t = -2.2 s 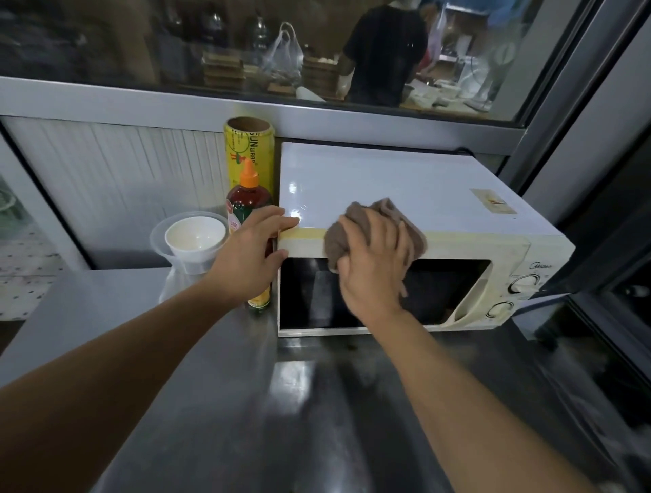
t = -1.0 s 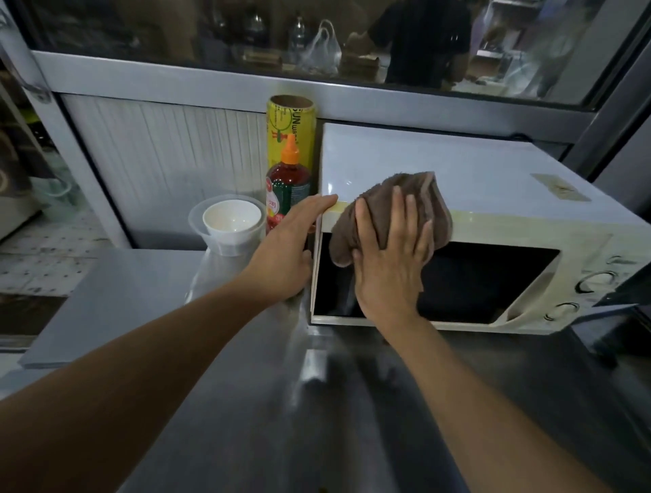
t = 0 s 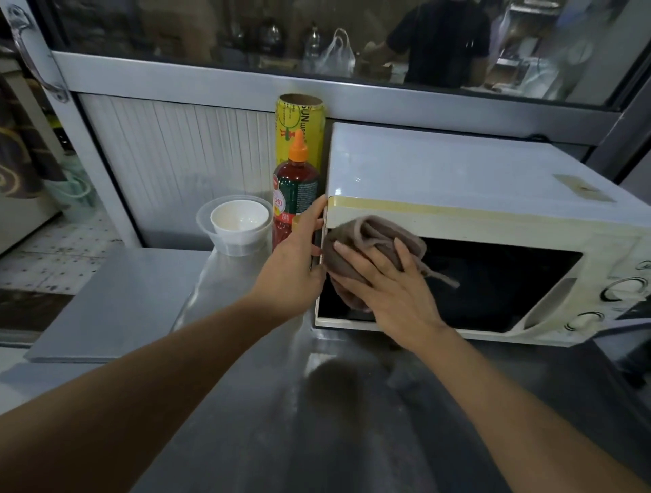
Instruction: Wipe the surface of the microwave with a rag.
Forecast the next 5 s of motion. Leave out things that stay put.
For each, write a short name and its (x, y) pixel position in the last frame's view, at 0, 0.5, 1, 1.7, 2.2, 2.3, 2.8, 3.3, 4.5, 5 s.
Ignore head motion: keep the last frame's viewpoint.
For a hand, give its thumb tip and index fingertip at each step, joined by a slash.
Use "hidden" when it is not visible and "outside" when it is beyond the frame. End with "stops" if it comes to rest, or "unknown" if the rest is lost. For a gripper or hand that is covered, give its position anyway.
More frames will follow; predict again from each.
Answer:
brown cloth rag: (372, 249) (404, 236) (498, 252) (444, 247) (487, 245) (541, 252) (553, 249) (575, 249) outside (616, 281)
left hand: (325, 266)/(328, 196) (334, 249)/(348, 191) (360, 250)/(384, 198) (388, 247)/(411, 204) (414, 247)/(437, 212) (427, 241)/(453, 211) (461, 229)/(488, 209) (506, 229)/(533, 217) (546, 226)/(589, 214) (534, 236)/(581, 213)
right hand: (373, 283)/(332, 254) (388, 272)/(364, 230) (470, 278)/(490, 231) (414, 275)/(417, 234) (455, 266)/(491, 220) (502, 261)/(554, 224) (534, 260)/(598, 232) (562, 262)/(621, 238) outside (551, 287)/(623, 256)

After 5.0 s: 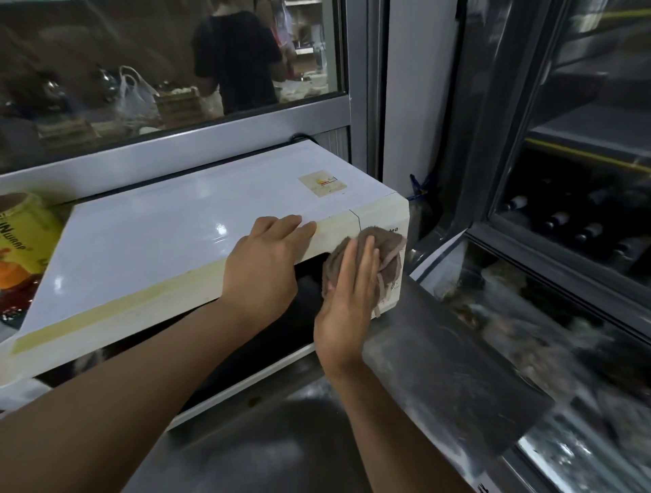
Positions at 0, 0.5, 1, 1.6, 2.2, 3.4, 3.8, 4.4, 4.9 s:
brown cloth rag: (366, 259) (372, 257) (361, 293) (357, 301) (352, 317) (400, 252) (387, 281) (373, 281) (370, 319)
left hand: (276, 260)/(307, 219) (277, 258)/(307, 215) (268, 274)/(301, 222) (277, 272)/(300, 223) (270, 276)/(298, 228) (315, 243)/(333, 217) (320, 261)/(331, 222) (312, 281)/(329, 237) (318, 278)/(330, 236)
right hand: (332, 284)/(357, 239) (343, 275)/(356, 234) (345, 320)/(364, 280) (341, 334)/(364, 292) (352, 331)/(366, 294) (405, 246)/(408, 237) (389, 283)/(393, 273) (372, 290)/(373, 274) (372, 319)/(370, 315)

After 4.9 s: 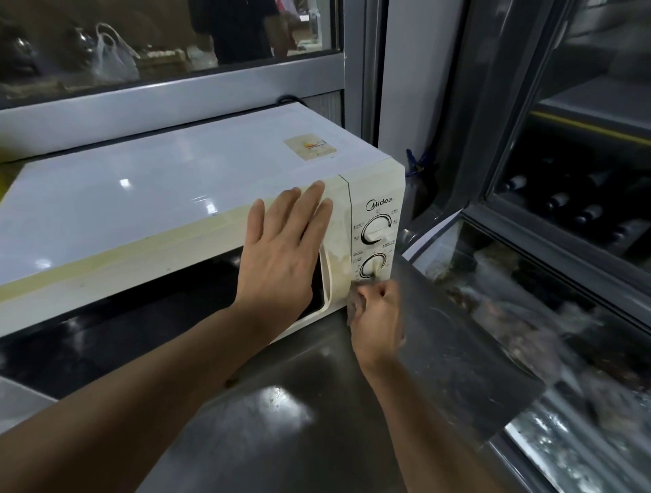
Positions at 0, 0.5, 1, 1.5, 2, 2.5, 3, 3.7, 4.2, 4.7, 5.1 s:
brown cloth rag: (358, 299) (353, 295) (379, 290) (359, 306) (291, 339) (245, 357) (210, 374) (193, 387) (142, 407) (77, 398) (42, 360)
left hand: (300, 250)/(316, 203) (310, 273)/(329, 241) (312, 284)/(331, 252) (298, 308)/(321, 272) (223, 354)/(245, 314) (168, 372)/(192, 333) (93, 444)/(125, 382) outside/(48, 422) outside/(53, 427) outside outside
right hand: (360, 299)/(358, 294) (363, 293)/(362, 280) (389, 285)/(393, 274) (374, 296)/(381, 285) (305, 331)/(306, 324) (250, 351)/(264, 339) (221, 363)/(234, 353) (203, 374)/(204, 368) (157, 392)/(170, 388) (74, 400)/(90, 387) (37, 364)/(46, 347)

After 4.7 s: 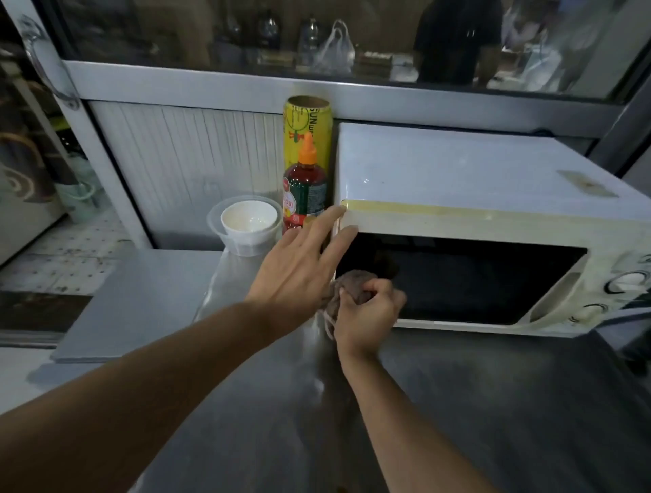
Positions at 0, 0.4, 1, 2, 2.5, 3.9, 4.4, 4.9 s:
brown cloth rag: (348, 291) (364, 256) (412, 255) (451, 278) (487, 265) (501, 322) (452, 328) (483, 334)
left hand: (318, 271)/(342, 229) (317, 262)/(345, 214) (377, 257)/(405, 201) (415, 257)/(435, 205) (438, 263)/(472, 209) (450, 268)/(480, 240) (382, 298)/(408, 268) (350, 302)/(372, 273)
right hand: (343, 291)/(360, 288) (355, 257)/(375, 249) (412, 264)/(423, 246) (453, 288)/(462, 268) (499, 270)/(515, 258) (481, 332)/(495, 314) (465, 328)/(478, 320) (496, 326)/(505, 321)

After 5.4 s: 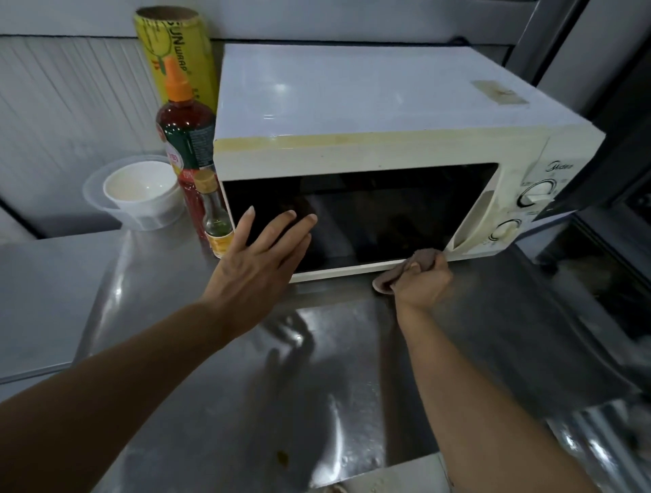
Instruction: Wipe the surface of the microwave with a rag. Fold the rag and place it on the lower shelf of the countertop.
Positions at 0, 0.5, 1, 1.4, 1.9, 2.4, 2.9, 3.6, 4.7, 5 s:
brown cloth rag: (409, 268) (381, 275) (269, 289) (245, 318) (283, 375) outside outside outside (263, 468) (330, 451)
left hand: (271, 266)/(297, 229) (272, 260)/(296, 227) (209, 289)/(235, 253) (142, 301)/(179, 257) (144, 360)/(169, 280) outside/(343, 391) unknown
right hand: (414, 267)/(425, 255) (386, 271)/(396, 261) (275, 286)/(277, 279) (263, 301)/(251, 285) (304, 333)/(286, 324) outside outside outside outside/(255, 439) (345, 482)/(323, 428)

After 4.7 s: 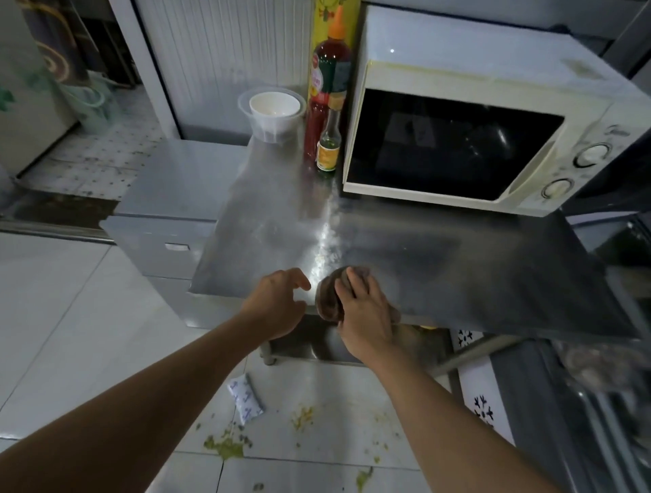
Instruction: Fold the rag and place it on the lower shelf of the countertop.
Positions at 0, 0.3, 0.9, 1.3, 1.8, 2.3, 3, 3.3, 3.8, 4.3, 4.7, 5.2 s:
brown cloth rag: (338, 292) (383, 296) (430, 330) (439, 302) (419, 309) (494, 327) outside outside (580, 421) (546, 423) (524, 448) (462, 411)
left hand: (300, 299)/(311, 283) (332, 303)/(341, 288) (383, 317)/(380, 301) (423, 253)/(415, 252) (369, 269)/(376, 251) (422, 298)/(443, 277) (620, 372)/outside (565, 390)/(577, 374) (541, 366)/(542, 373) (507, 431)/(526, 384) (496, 428)/(490, 423) (436, 412)/(443, 398)
right hand: (340, 312)/(336, 273) (389, 317)/(382, 281) (432, 343)/(433, 301) (437, 305)/(455, 257) (464, 321)/(486, 287) (601, 310)/(605, 303) outside outside (624, 395)/outside (572, 464)/(571, 415) (546, 451)/(556, 445) (484, 418)/(492, 409)

